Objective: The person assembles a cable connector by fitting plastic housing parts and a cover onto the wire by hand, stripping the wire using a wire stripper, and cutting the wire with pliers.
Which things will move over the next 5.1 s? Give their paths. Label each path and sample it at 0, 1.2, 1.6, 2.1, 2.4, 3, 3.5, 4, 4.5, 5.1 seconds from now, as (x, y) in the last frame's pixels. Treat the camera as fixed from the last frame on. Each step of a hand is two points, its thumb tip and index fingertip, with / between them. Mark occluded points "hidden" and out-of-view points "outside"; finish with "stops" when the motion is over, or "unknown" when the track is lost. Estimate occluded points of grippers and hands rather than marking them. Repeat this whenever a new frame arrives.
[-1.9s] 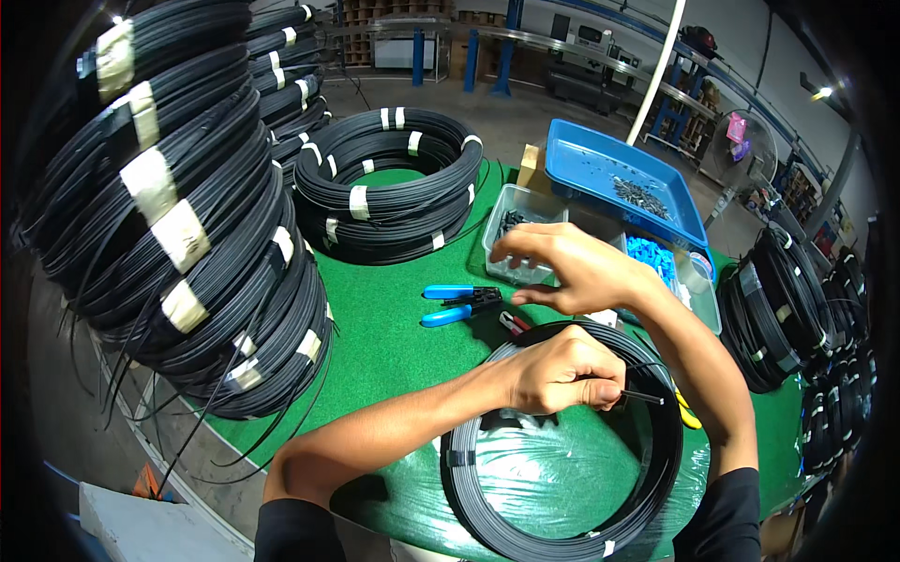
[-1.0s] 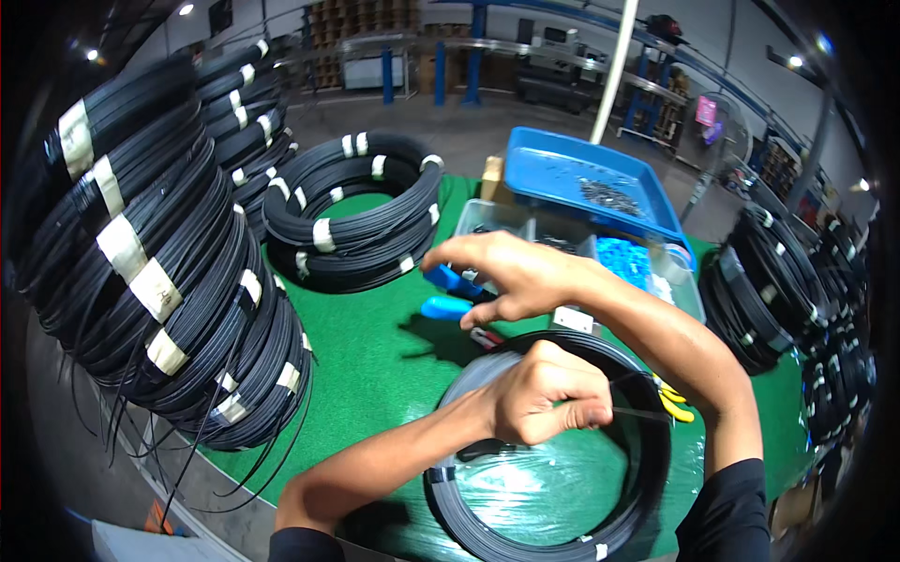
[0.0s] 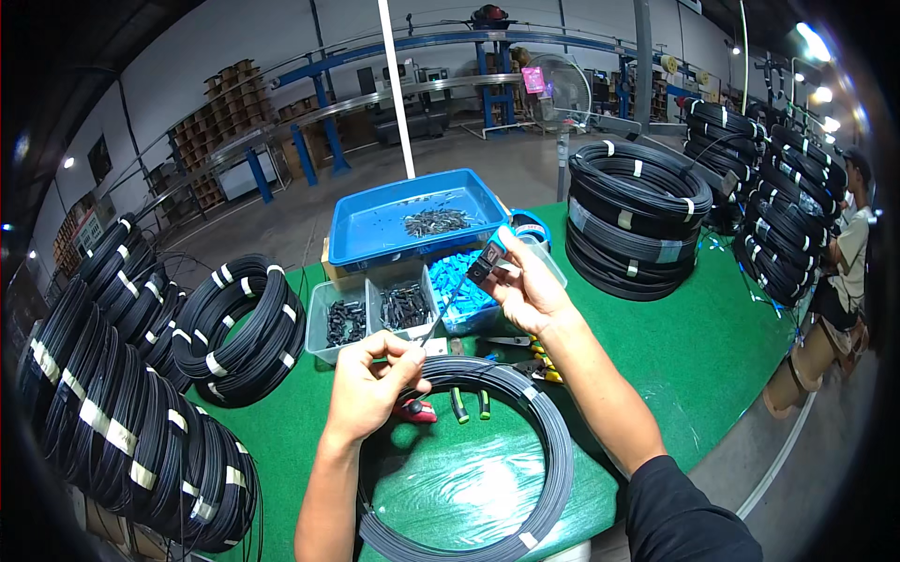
blue-handled cable stripper: (491, 254) (490, 256) (490, 256) (492, 256) (491, 259) (492, 260) (499, 257) (545, 257) (543, 272) (540, 275)
black coiled cable with free end: (426, 339) (430, 345) (430, 346) (430, 348) (430, 349) (437, 353) (450, 349) (484, 377) stops
left hand: (422, 354)/(422, 357) (427, 361)/(420, 370) (428, 361)/(420, 369) (427, 360)/(419, 372) (428, 360)/(419, 373) (430, 367)/(423, 379) (444, 370)/(440, 372) (475, 396)/(481, 386) (472, 388)/(477, 380) (466, 389)/(471, 382)
right hand: (505, 229)/(492, 236) (503, 230)/(494, 237) (505, 229)/(495, 237) (504, 226)/(506, 235) (501, 232)/(498, 240) (498, 237)/(506, 233) (521, 238)/(509, 213) (594, 233)/(553, 184) (601, 248)/(553, 189) (599, 242)/(554, 192)

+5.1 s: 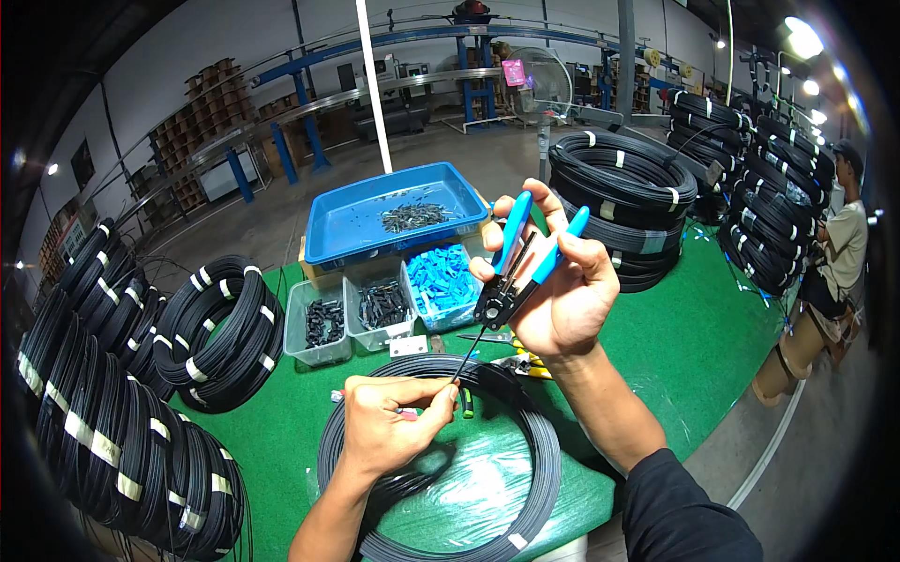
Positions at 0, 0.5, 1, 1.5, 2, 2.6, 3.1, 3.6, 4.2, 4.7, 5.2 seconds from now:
blue-handled cable stripper: (517, 268) (523, 291) (522, 304) (519, 310) (522, 317) (517, 288) (582, 238) (493, 273) (273, 372) (293, 405) (295, 406)
black coiled cable with free end: (458, 374) (478, 393) (484, 399) (483, 405) (480, 404) (463, 373) (463, 370) (542, 461) (423, 409) (432, 434) (428, 365)
left hand: (446, 389)/(451, 381) (467, 414)/(467, 403) (470, 423)/(471, 412) (472, 429)/(471, 419) (469, 425)/(469, 416) (454, 392)/(457, 382) (450, 389)/(454, 382) (518, 469)/(520, 455) (401, 418)/(414, 407) (413, 433)/(422, 427) (411, 377)/(419, 367)
right hand: (580, 233)/(533, 181) (556, 254)/(521, 203) (537, 225)/(516, 231) (541, 217)/(512, 246) (540, 229)/(525, 267) (528, 237)/(517, 207) (603, 220)/(606, 197) (518, 290)/(505, 175) (301, 389)/(261, 356) (308, 401)/(277, 387) (479, 249)/(464, 248)

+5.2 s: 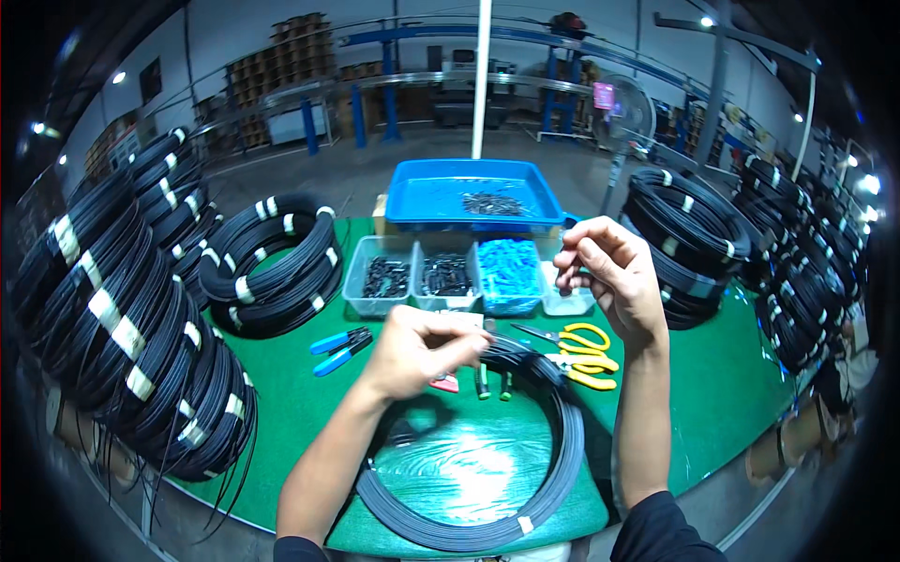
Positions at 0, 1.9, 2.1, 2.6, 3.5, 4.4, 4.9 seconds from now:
black coiled cable with free end: (495, 339) (483, 320) (479, 317) (478, 318) (482, 324) stops
left hand: (478, 345)/(485, 338) (470, 336)/(474, 332) (465, 330)/(467, 328) (468, 333)/(470, 329) stops
right hand: (575, 245)/(559, 241) (526, 286)/(527, 300) (520, 291)/(526, 280) (524, 283)/(528, 287) (525, 290)/(523, 302) (518, 292)/(526, 290) (526, 298)/(521, 307)

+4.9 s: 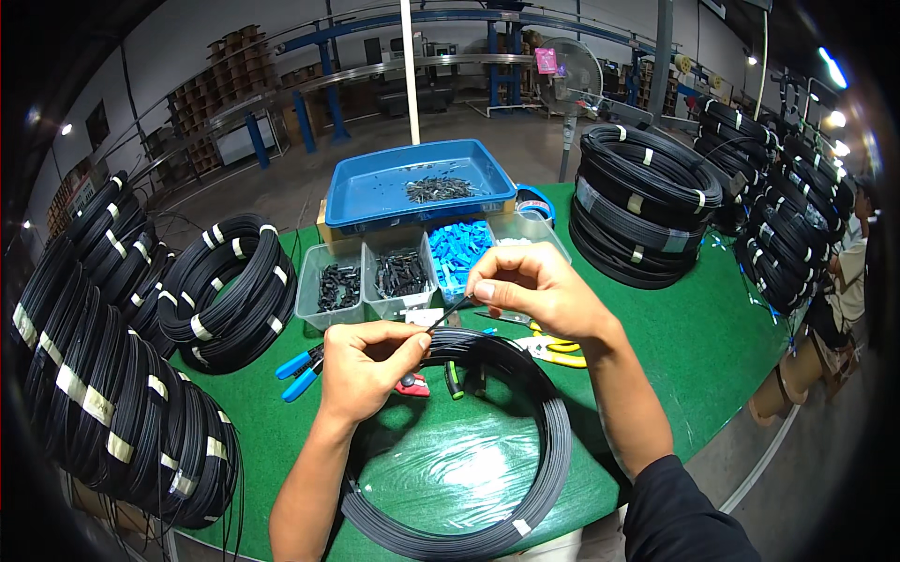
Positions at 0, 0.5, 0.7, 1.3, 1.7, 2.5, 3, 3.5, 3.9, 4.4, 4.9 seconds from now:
black coiled cable with free end: (435, 325) (455, 336) (469, 344) (482, 356) (447, 345) (414, 199) (437, 201) (406, 286) (396, 320) (427, 322) (435, 353)
left hand: (423, 338)/(426, 332) (439, 351)/(442, 341) (450, 362)/(454, 350) (463, 374)/(466, 366) (432, 367)/(435, 360) (411, 203)/(422, 211) (436, 203)/(444, 210) (402, 269)/(397, 255) (382, 298)/(313, 235) (325, 288)/(233, 233) (412, 339)/(304, 229)
right hand: (476, 288)/(474, 298) (503, 312)/(502, 300) (510, 319)/(514, 305) (539, 322)/(535, 311) (620, 265)/(621, 255) (471, 172)/(467, 170) (455, 170)/(456, 168) (429, 313)/(426, 302) (413, 352)/(416, 338) (441, 334)/(440, 334) (449, 363)/(454, 368)

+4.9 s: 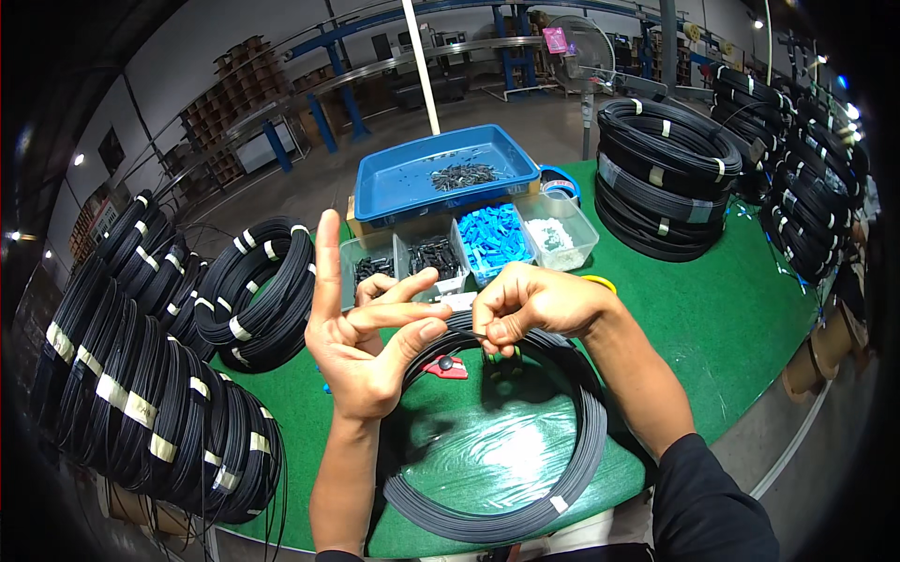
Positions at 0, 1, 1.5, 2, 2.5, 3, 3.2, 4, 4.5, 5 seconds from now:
black coiled cable with free end: (467, 334) (472, 328) (468, 326) (463, 296) (417, 299) (459, 342) (490, 339) (456, 291) (484, 303) (487, 302)
left hand: (444, 320)/(333, 225) (389, 316)/(281, 225) (356, 302)/(279, 229) (376, 290)/(313, 226) (427, 298)/(432, 319) (482, 346)/(485, 363) (483, 359)/(479, 377) (462, 309)/(457, 299) (484, 321)/(477, 312) (487, 324)/(481, 311)
right hand: (481, 342)/(486, 347) (483, 338)/(495, 342) (478, 336)/(491, 338) (472, 312)/(478, 316) (483, 282)/(476, 253) (471, 360)/(460, 337) (500, 316)/(492, 294) (495, 278)/(497, 251) (514, 255)/(515, 235) (510, 271)/(513, 246)

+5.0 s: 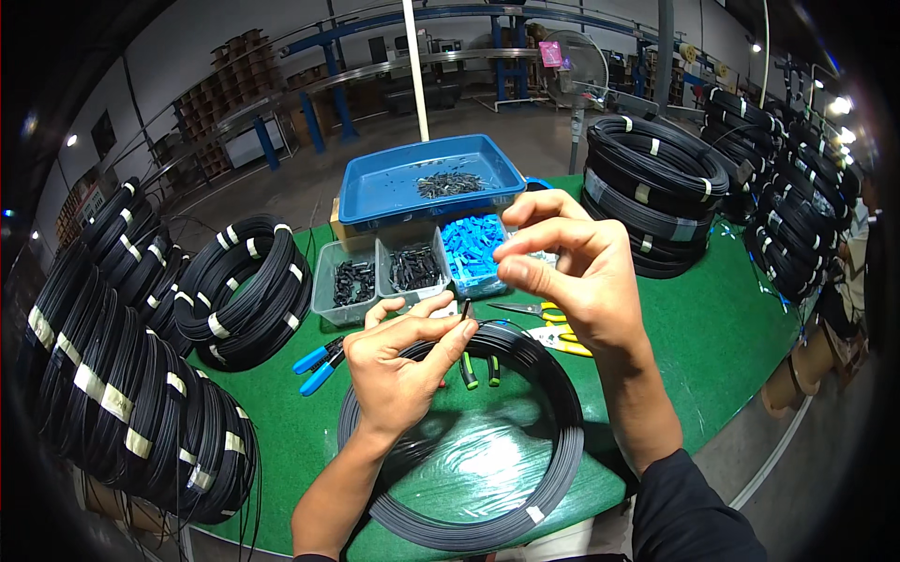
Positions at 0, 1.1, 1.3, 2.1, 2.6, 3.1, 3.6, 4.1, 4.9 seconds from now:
black coiled cable with free end: (465, 312) (431, 306) (434, 321) (449, 329) (367, 286) (510, 310) (501, 294) (416, 273) (399, 293)
yellow-handled stripping pliers: (560, 339) (560, 339) (560, 339) (560, 339) (560, 339) (564, 336) (548, 345) (561, 294) (504, 235)
left hand: (465, 333)/(459, 321) (256, 290)/(201, 243) (424, 324)/(326, 222) (368, 315)/(301, 228) (394, 291)/(398, 300) (494, 317)/(490, 322) (490, 294)/(486, 300) (414, 272)/(421, 282) (393, 290)/(404, 296)
right hand: (490, 282)/(494, 258) (454, 314)/(447, 308) (453, 324)/(450, 321) (465, 342)/(460, 334) (497, 270)/(493, 251) (567, 339)/(557, 309) (555, 338)/(547, 328) (574, 311)/(580, 297) (497, 251)/(492, 243)

